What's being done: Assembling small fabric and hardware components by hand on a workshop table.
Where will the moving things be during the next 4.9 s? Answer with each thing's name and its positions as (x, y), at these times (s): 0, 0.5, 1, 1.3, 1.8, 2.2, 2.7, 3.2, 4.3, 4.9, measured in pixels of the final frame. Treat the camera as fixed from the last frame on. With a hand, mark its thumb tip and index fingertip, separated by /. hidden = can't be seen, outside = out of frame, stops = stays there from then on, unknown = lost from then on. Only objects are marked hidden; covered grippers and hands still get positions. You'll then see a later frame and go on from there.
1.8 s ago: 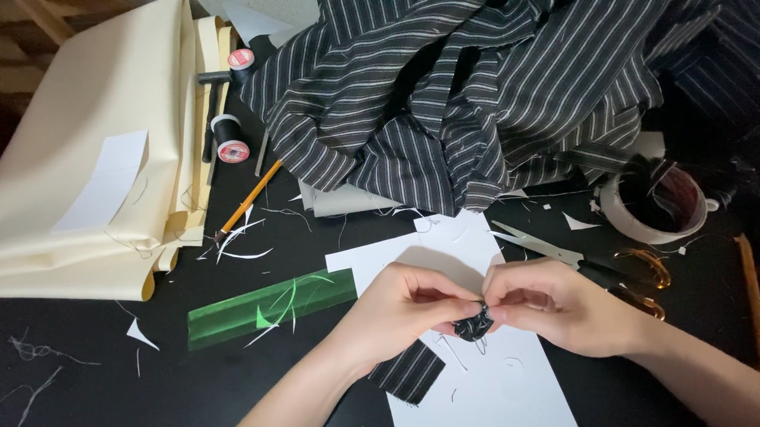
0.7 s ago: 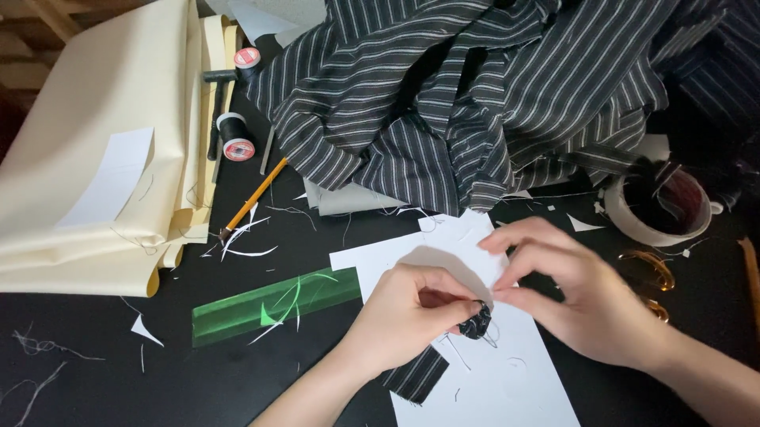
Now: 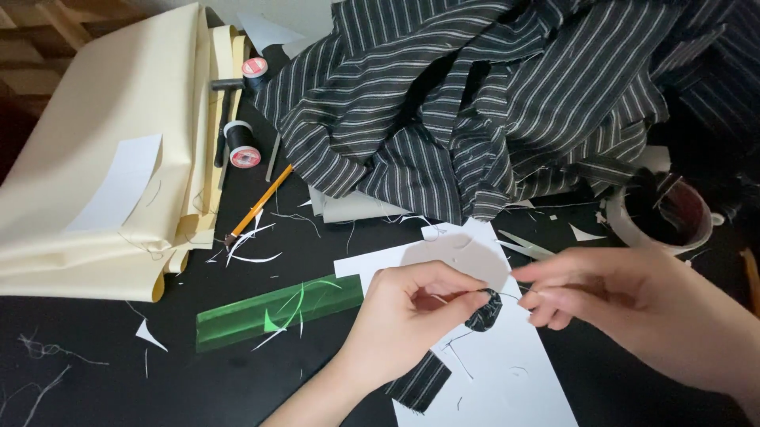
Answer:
small dark striped fabric piece: (484, 312) (492, 311) (492, 310) (494, 311) (495, 306) (499, 310) (503, 315) (502, 312) (510, 317) (492, 299)
sewing needle with thread: (508, 295) (515, 296) (508, 299) (507, 298) (507, 296) (508, 301) (514, 313) (521, 326) (504, 299) (584, 245)
left hand: (484, 301)/(490, 292) (490, 307)/(489, 291) (488, 304)/(483, 297) (491, 305)/(484, 299) (487, 301)/(481, 297) (491, 301)/(485, 302) (493, 309)/(493, 312) (489, 306)/(492, 308) (496, 332)/(503, 324) (481, 304)/(490, 303)
right hand: (547, 291)/(512, 282) (534, 294)/(517, 308) (524, 301)/(542, 327) (529, 302)/(548, 329) (522, 306)/(533, 329) (524, 307)/(533, 332) (522, 318)/(529, 343) (524, 351)/(527, 344) (496, 291)/(497, 314) (516, 276)/(514, 288)

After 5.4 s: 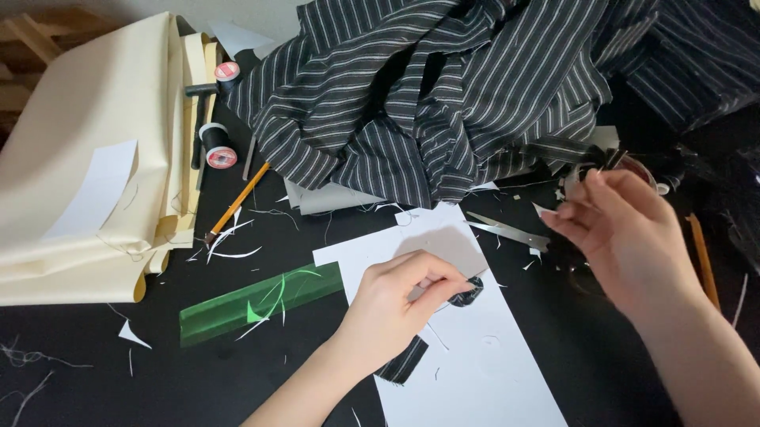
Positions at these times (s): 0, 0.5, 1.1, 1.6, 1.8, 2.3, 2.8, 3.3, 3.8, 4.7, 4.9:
small dark striped fabric piece: (468, 293) (467, 294) (466, 273) (464, 282) (467, 284) (459, 277) (468, 298) (465, 296) (464, 298) (453, 298) (453, 299)
sewing needle with thread: (590, 171) hidden hidden hidden hidden hidden (490, 283) (477, 286) (476, 288) hidden hidden
left hand: (465, 290)/(462, 286) (466, 295)/(458, 279) (462, 277)/(461, 266) (462, 274)/(461, 277) (466, 278)/(456, 269) (456, 274)/(457, 274) (466, 294)/(470, 287) (464, 292)/(461, 283) (462, 291)/(469, 279) (454, 291)/(464, 282) (454, 292)/(467, 281)
right hand: (593, 178)/(583, 186) (484, 282)/(490, 293) (484, 270)/(490, 281) (482, 279)/(498, 291) (483, 281)/(502, 292) (497, 247)/(484, 266) (507, 262)/(485, 268) (485, 283)/(473, 287) (481, 289)/(474, 291) (466, 297)/(461, 305) (467, 297)/(462, 309)

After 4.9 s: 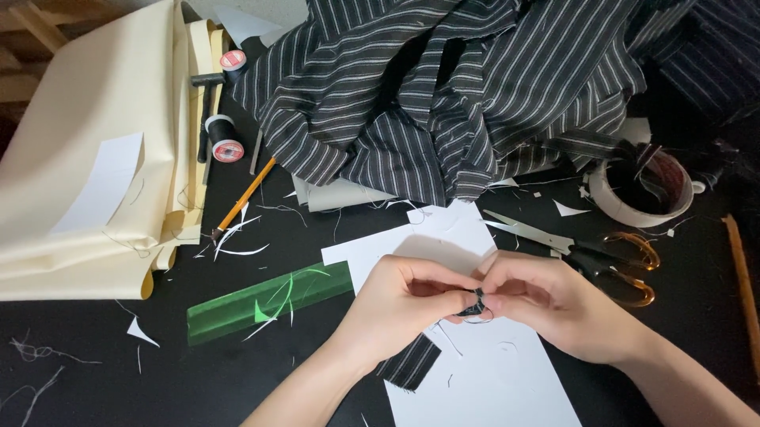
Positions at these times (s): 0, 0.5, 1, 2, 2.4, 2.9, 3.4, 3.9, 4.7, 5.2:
small dark striped fabric piece: (471, 304) (473, 306) (469, 299) (472, 295) (477, 290) (479, 292) (478, 287) (477, 275) (507, 310) (508, 325)
sewing needle with thread: hidden (482, 298) (473, 281) (487, 289) (493, 293) (495, 297) (488, 289) (491, 288) stops
left hand: (473, 297)/(487, 285) (474, 301)/(486, 289) (470, 291)/(478, 279) (474, 294)/(479, 278) (480, 293)/(479, 272) (481, 294)/(478, 287) (475, 293)/(474, 291) (474, 286)/(470, 288) (500, 317)/(495, 315) (509, 328)/(505, 322)
right hand: (486, 303)/(481, 314) (486, 303)/(490, 319) (481, 292)/(470, 279) (553, 247)/(531, 233) (502, 297)/(509, 320) (501, 298)/(509, 320) (500, 293)/(497, 310) (503, 302)/(476, 300) (513, 278)/(512, 293) (574, 224)/(556, 234)

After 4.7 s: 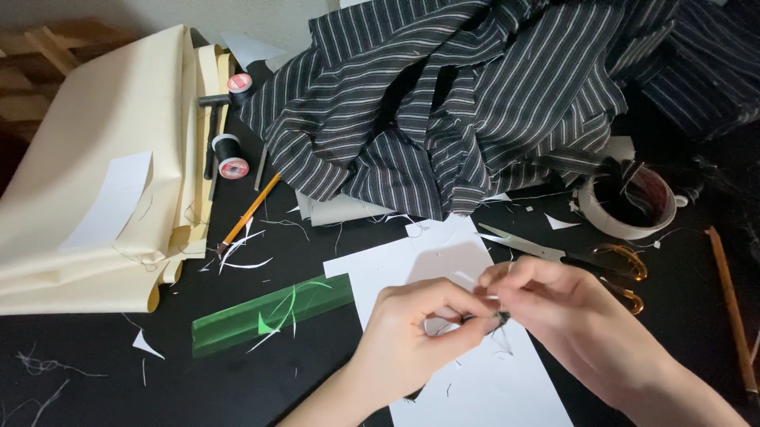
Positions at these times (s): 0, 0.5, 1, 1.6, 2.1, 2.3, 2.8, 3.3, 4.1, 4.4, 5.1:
small dark striped fabric piece: (499, 318) (501, 332) (480, 309) (483, 324) (474, 337) (473, 336) (466, 330) (465, 328) (467, 321) (467, 320) (462, 306)
sewing needle with thread: (489, 297) (490, 297) (491, 298) hidden hidden hidden hidden hidden (471, 306) (496, 305) (461, 296)
left hand: (492, 325)/(488, 322) (501, 336)/(497, 329) (479, 311)/(476, 286) (483, 320)/(477, 307) (476, 334)/(479, 320) (475, 334)/(475, 321) (468, 325)/(471, 314) (465, 324)/(469, 310) (463, 319)/(465, 305) (464, 317)/(464, 305) (461, 305)/(459, 296)
right hand: (504, 288)/(504, 302) (561, 237)/(545, 246) (502, 300)/(484, 300) (499, 313)/(491, 314) (474, 332)/(477, 339) (473, 335)/(473, 336) (478, 323)/(476, 336) (475, 322)/(480, 339) (479, 308)/(479, 311) (570, 284)/(556, 280) (528, 279)/(506, 270)

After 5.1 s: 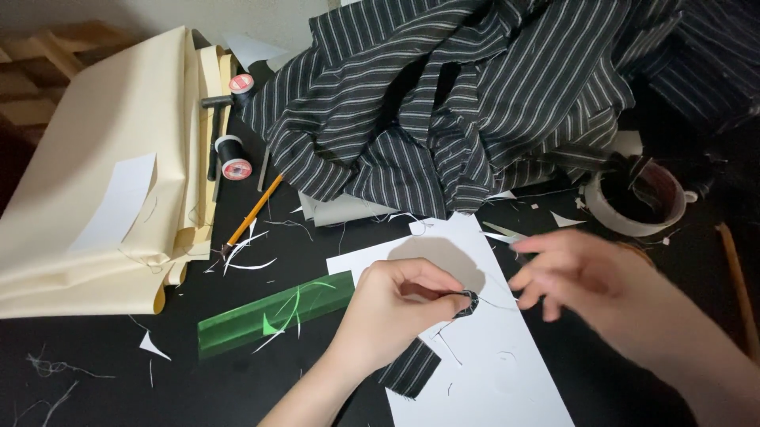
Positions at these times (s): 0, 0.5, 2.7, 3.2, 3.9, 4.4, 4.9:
small dark striped fabric piece: (467, 304) (472, 307) (469, 303) (469, 303) (472, 304) (480, 316) (476, 311)
sewing needle with thread: (465, 293) (480, 297) (491, 284) (489, 282) (492, 281) (496, 280) hidden
left hand: (466, 303)/(464, 294) (478, 311)/(471, 297) (471, 303)/(463, 284) (471, 304)/(465, 284) (475, 304)/(467, 284) (483, 316)/(473, 295) (478, 312)/(470, 288)
right hand: (534, 276)/(511, 266) (494, 311)/(487, 324) unknown

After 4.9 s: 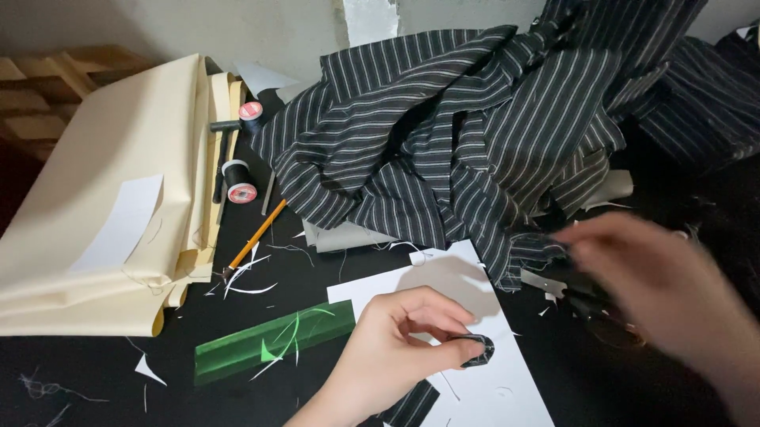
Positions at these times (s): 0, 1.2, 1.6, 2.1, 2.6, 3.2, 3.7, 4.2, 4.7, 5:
small dark striped fabric piece: (479, 350) (490, 343) (483, 342) (497, 348) (487, 349) (506, 372) (509, 374) (500, 358) (499, 356) (499, 362)
sewing needle with thread: hidden hidden hidden hidden hidden hidden (613, 243) (565, 295) (515, 349) hidden
left hand: (480, 351)/(472, 327) (492, 345)/(480, 348) (490, 347)/(477, 351) (488, 351)/(479, 373) (494, 356)/(483, 349) (514, 378)/(509, 371) (514, 382)/(507, 375) (503, 365)/(506, 351) (497, 362)/(494, 341) (501, 363)/(497, 351)
right hand: (583, 253)/(559, 243) (524, 349)/(546, 389) (521, 352)/(541, 393) (512, 355)/(515, 383) (512, 382)/(505, 364) (518, 346)/(499, 353) (610, 258)/(600, 268) (535, 343)/(511, 353) (525, 350)/(513, 354) (520, 353)/(514, 362)

